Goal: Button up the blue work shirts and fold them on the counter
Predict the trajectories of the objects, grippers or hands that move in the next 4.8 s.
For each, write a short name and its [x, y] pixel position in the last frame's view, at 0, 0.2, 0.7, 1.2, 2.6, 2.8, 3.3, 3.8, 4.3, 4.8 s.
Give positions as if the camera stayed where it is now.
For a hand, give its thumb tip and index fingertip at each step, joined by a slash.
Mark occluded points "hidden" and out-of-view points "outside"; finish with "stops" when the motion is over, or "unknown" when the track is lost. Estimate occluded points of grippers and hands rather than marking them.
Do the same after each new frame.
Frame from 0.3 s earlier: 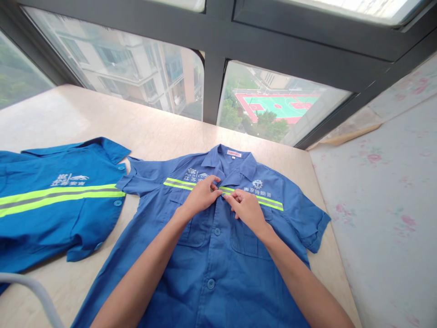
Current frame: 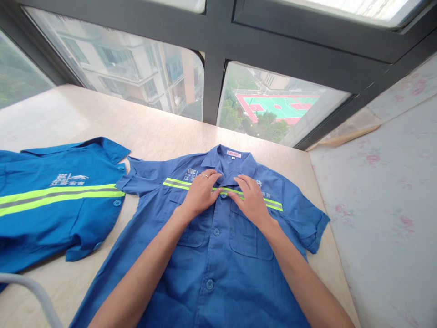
blue short-sleeved work shirt: [214, 252] [214, 251] [214, 251] [214, 251] [208, 282] [208, 283] stops
left hand: [221, 189]/[222, 177] [224, 191]/[223, 178] [224, 190]/[221, 173] [218, 181]/[213, 170] [121, 146]/[112, 155] [124, 145]/[121, 161] [128, 172]/[115, 173] [193, 187]/[189, 167] [192, 174]/[189, 159] [191, 168]/[189, 154]

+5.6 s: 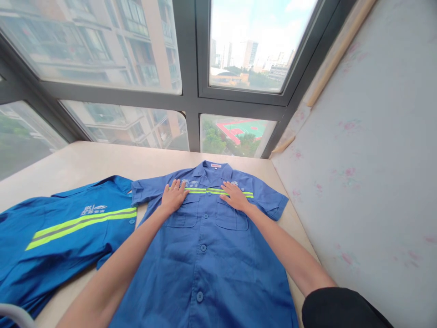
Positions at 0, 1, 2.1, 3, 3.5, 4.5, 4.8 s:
blue short-sleeved work shirt: [205, 228] [205, 231] [204, 232] [203, 228] [202, 230] [215, 229] [216, 228]
left hand: [186, 191]/[184, 183] [232, 225]/[228, 208] [239, 215]/[229, 211] [231, 184]/[234, 179] [255, 205]/[255, 195] [169, 193]/[166, 187] [151, 188]/[145, 191]
right hand: [221, 195]/[220, 186] [275, 198]/[279, 194] [266, 183]/[271, 178] [245, 205]/[241, 203] [247, 219]/[252, 205] [262, 236]/[263, 219] [246, 228]/[253, 211]

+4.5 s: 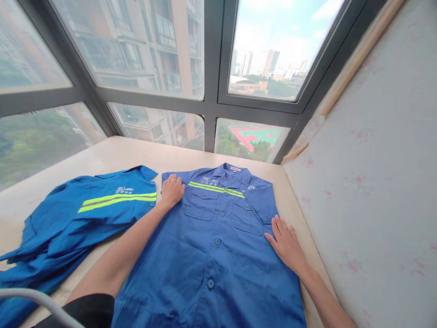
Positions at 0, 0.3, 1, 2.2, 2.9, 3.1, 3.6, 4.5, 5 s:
left hand: [184, 185]/[182, 179] [170, 179]/[164, 180] [182, 168]/[182, 171] [202, 187]/[198, 177] [209, 193]/[205, 185] [207, 192]/[206, 193] [208, 197]/[208, 199] [179, 198]/[184, 195] [174, 198]/[176, 199]
right hand: [266, 235]/[270, 220] [251, 224]/[259, 211] [189, 210]/[191, 198] [194, 177]/[196, 172] [199, 171]/[199, 170] [200, 170]/[198, 170] [198, 172]/[198, 168] [199, 177]/[198, 171] [205, 173]/[200, 171]

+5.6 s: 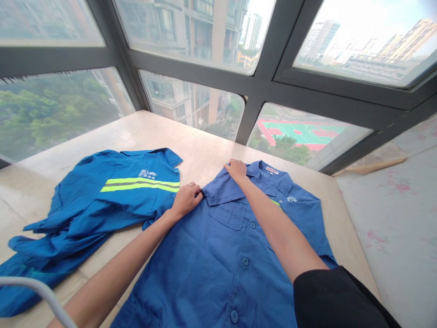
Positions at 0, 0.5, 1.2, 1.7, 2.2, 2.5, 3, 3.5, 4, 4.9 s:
left hand: [200, 193]/[200, 196] [201, 193]/[200, 198] [200, 192]/[200, 195] [201, 194]/[200, 196] [201, 196]/[200, 198] [202, 196]/[200, 198] [202, 196]/[200, 198] [202, 195]/[200, 197] [201, 195]/[199, 197] [240, 199]/[235, 182]
right hand: [225, 165]/[229, 165] [227, 161]/[229, 161] [223, 165]/[225, 161] [223, 166]/[225, 164] [231, 161]/[231, 163] [228, 160]/[231, 162] [230, 160]/[231, 161] [236, 154]/[234, 155] [225, 169]/[226, 160] [231, 162]/[230, 165]

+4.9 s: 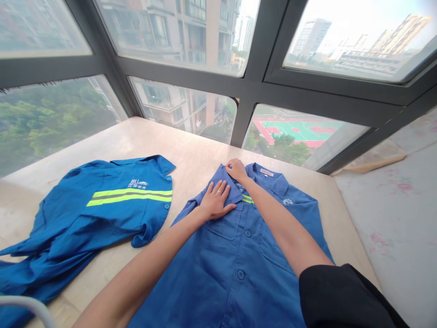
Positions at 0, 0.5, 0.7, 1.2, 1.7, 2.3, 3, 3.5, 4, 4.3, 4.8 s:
right hand: [226, 166]/[226, 169] [225, 162]/[227, 161] [226, 159]/[226, 159] [218, 175]/[218, 165] [218, 173]/[219, 164] [220, 173]/[220, 165] [220, 173]/[219, 164] [208, 219]/[203, 205] [228, 234]/[223, 218] [249, 248]/[243, 230] [253, 252]/[247, 234]

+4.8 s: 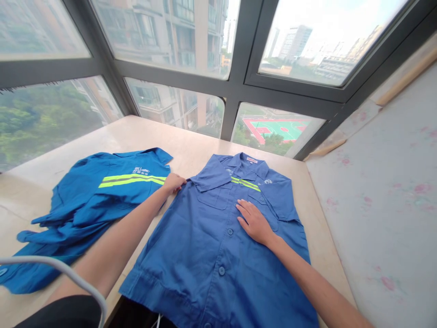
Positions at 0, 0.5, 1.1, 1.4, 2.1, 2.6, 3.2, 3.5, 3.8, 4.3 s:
left hand: [186, 183]/[184, 186] [188, 180]/[186, 180] [186, 179]/[185, 179] [188, 175]/[187, 170] [212, 190]/[210, 178] [207, 156]/[207, 158] [211, 154]/[207, 153] [223, 157]/[220, 152] [229, 167]/[225, 158] [240, 189]/[236, 176]
right hand: [239, 218]/[234, 205] [240, 219]/[234, 206] [240, 218]/[235, 206] [241, 216]/[236, 203] [253, 216]/[247, 203] stops

